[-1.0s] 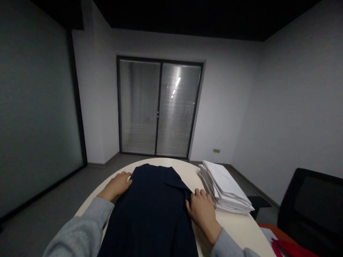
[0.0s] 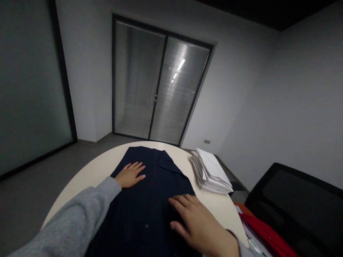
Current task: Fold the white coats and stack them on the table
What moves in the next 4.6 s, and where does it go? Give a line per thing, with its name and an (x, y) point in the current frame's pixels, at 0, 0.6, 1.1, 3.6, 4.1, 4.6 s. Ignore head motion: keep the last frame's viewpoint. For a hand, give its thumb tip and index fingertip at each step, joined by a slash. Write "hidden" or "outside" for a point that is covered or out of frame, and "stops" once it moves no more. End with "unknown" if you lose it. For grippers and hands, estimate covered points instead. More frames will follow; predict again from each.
navy blue shirt: (146, 201) (150, 200) (151, 207) (154, 214) (153, 212) (150, 211)
left hand: (145, 176)/(146, 167) (144, 174)/(145, 167) (144, 175)/(145, 167) outside/(108, 223) outside/(101, 227) outside/(100, 229)
right hand: (174, 225)/(168, 200) (202, 252)/(186, 238) (225, 249)/(213, 224) unknown

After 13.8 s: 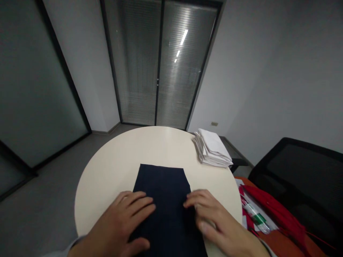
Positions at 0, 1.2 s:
navy blue shirt: (163, 211) (157, 211)
right hand: (191, 222)/(193, 226) (174, 231)/(165, 224)

